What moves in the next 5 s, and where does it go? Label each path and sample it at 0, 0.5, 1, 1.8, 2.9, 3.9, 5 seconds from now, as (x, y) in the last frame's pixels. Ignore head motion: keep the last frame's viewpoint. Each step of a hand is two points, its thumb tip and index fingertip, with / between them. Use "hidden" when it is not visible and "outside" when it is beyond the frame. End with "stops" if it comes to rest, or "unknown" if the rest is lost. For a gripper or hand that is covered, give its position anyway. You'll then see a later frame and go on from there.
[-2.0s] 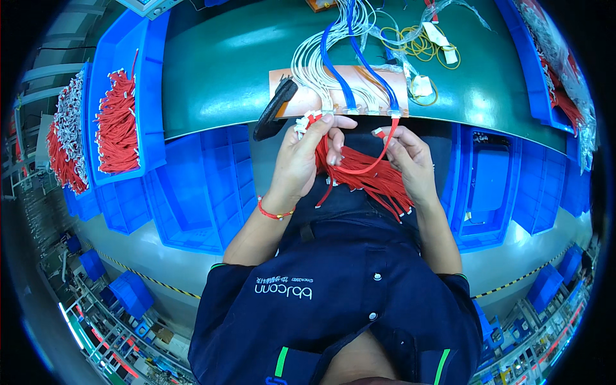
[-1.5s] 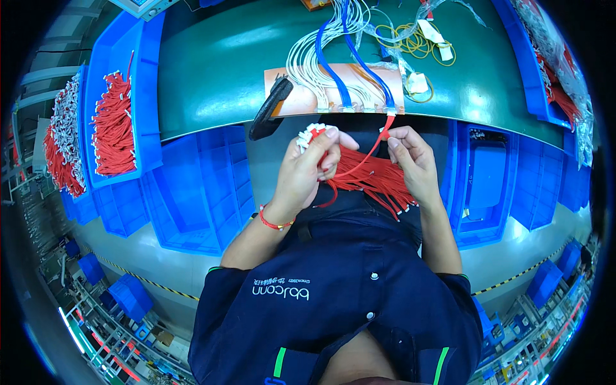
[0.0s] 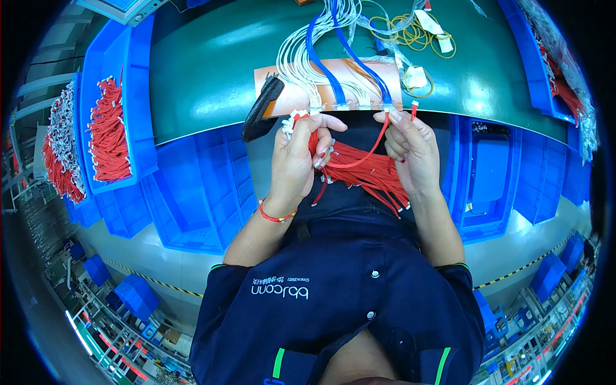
bunch of red cables with white connectors: (312, 142) (308, 140) (310, 143) (315, 146) (309, 145) (307, 169) (309, 150)
red cable with white connectors: (409, 142) (411, 144) (414, 150) (412, 152) (408, 142) (393, 162) (358, 170)
left hand: (316, 115)/(340, 128) (315, 115)/(336, 130) (315, 115)/(341, 122) (311, 115)/(335, 119) (314, 113)/(339, 120) (326, 149)/(339, 134) (313, 118)/(335, 123)
right hand: (398, 113)/(378, 116) (396, 113)/(377, 117) (400, 121)/(384, 121) (393, 122)/(381, 123) (397, 116)/(379, 116) (379, 147)/(377, 153) (400, 151)/(386, 144)

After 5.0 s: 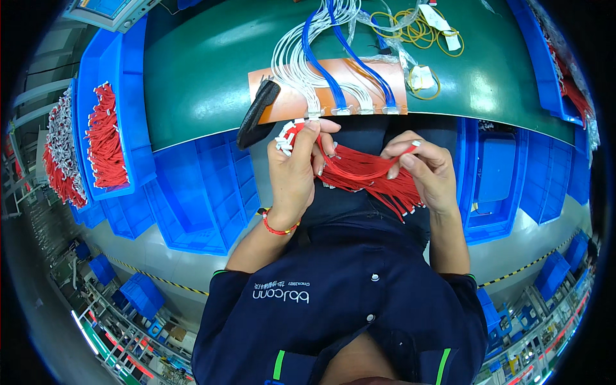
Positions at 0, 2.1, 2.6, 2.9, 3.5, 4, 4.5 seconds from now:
bunch of red cables with white connectors: (308, 156) (304, 152) (282, 190) (221, 235) (108, 140) hidden hidden
red cable with white connectors: hidden hidden hidden hidden hidden (388, 177) (359, 167)
left hand: (312, 122)/(335, 127) (313, 118)/(335, 131) (270, 163)/(292, 188) (172, 260)/(185, 262) (118, 94)/(114, 79) (319, 174)/(330, 147) (307, 128)/(334, 137)
right hand: (405, 156)/(390, 148) (393, 128)/(371, 132) (365, 187)/(354, 145) (379, 168)/(365, 129) (361, 154)/(365, 148) (368, 166)/(373, 162) (389, 170)/(387, 167)

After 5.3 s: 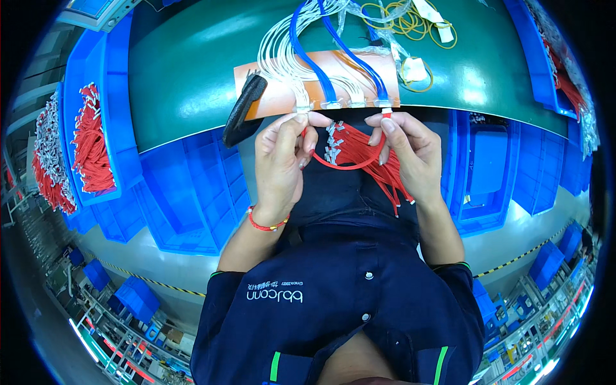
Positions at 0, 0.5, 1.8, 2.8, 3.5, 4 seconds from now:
red cable with white connectors: (346, 167) (347, 177) (360, 168) (307, 169) (294, 161) (303, 182)
red cable with white connectors: hidden hidden hidden (357, 160) (341, 169) (345, 171)
left hand: (298, 114)/(326, 121) (296, 128)/(319, 126) (321, 142)/(347, 175) (307, 123)/(328, 128) (295, 117)/(319, 118) (297, 133)/(327, 136)
right hand: (388, 123)/(369, 121) (391, 115)/(367, 119) (367, 151)/(374, 147) (373, 168)/(377, 163) (391, 131)/(374, 129) (389, 114)/(373, 115)

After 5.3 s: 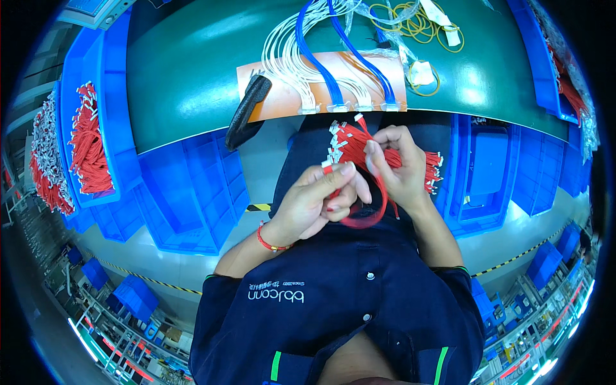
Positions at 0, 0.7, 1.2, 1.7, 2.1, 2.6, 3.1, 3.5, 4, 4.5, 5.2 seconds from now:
red cable with white connectors: (380, 162) (365, 155) (352, 164) (355, 159) (341, 171) (339, 179) (337, 192) (347, 175) (337, 168) (346, 178) (350, 171)
small bunch of red cables with white connectors: hidden (307, 164) (305, 162) (304, 164) (316, 180) (315, 181) (310, 185) (318, 182) (291, 179) (293, 174) (311, 162)
left hand: (340, 157)/(360, 193) (310, 123)/(337, 128) (304, 118)/(330, 126) (302, 118)/(329, 121) (314, 137)/(340, 152) (309, 138)/(335, 166) (289, 133)/(308, 169) (299, 134)/(323, 167) (284, 139)/(310, 139) (286, 135)/(316, 139) (301, 112)/(341, 131)
right hand: (367, 146)/(376, 141) (410, 165)/(409, 160) (385, 166)/(381, 156) (403, 165)/(398, 158) (397, 167)/(394, 158) (399, 162)/(384, 149) (380, 188)/(370, 172) (418, 171)/(405, 158) (388, 120)/(370, 118) (396, 111)/(372, 120) (376, 127)/(380, 126)

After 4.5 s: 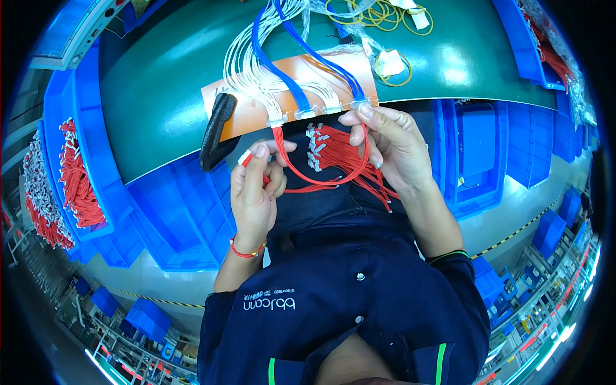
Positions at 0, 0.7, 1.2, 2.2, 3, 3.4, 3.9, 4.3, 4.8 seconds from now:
red cable with white connectors: hidden hidden (374, 172) (321, 184) (327, 184) (327, 184) (330, 188) (329, 186) (337, 177)
small bunch of red cables with white connectors: (272, 187) (286, 173) (304, 203) (276, 173) (272, 185) (273, 187) (273, 184) (279, 167) (297, 196)
left hand: (259, 148)/(291, 147) (269, 124)/(313, 136) (310, 165)/(329, 177) (274, 132)/(300, 132) (262, 144)/(293, 139) (267, 148)/(297, 146) (265, 143)/(298, 141) (270, 122)/(311, 127) (298, 152)/(325, 183)
right hand: (367, 107)/(344, 120) (353, 124)/(358, 122) (359, 143)/(348, 160) (369, 153)/(354, 151) (365, 118)/(354, 125) (368, 115)/(356, 120) (372, 113)/(354, 116) (360, 134)/(353, 135) (345, 147)/(349, 143)

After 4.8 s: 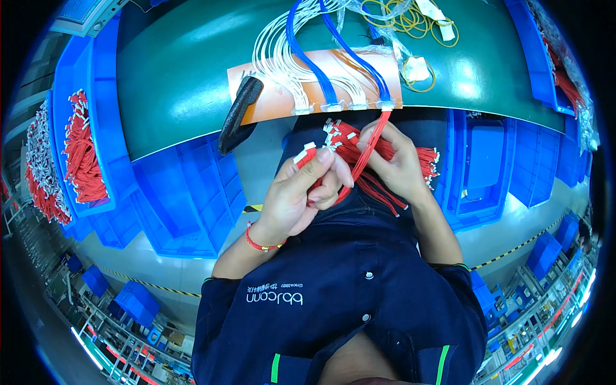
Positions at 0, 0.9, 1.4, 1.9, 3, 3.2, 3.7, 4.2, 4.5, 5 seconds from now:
red cable with white connectors: hidden (371, 165) (350, 164) (354, 186) (336, 169) (339, 171) (344, 178) (344, 176) (347, 170) hidden
small bunch of red cables with white connectors: (314, 188) (307, 176) (298, 169) (298, 174) (289, 159) (291, 159) (282, 176) (297, 159) (299, 162) (324, 196)
left hand: (319, 144)/(343, 178) (312, 137)/(336, 116) (303, 129)/(328, 133) (296, 135)/(327, 125) (298, 122)/(314, 121) (295, 120)/(315, 117) (282, 132)/(312, 130) (294, 114)/(328, 122) (296, 116)/(329, 136) (334, 160)/(346, 172)
right hand: (361, 146)/(365, 143) (370, 155)/(359, 147) (381, 164)/(375, 161) (406, 138)/(389, 145) (378, 138)/(363, 131) (382, 126)/(367, 122) (389, 117)/(369, 117) (367, 128)/(362, 120) (350, 133)/(353, 125) (359, 147)/(357, 136)

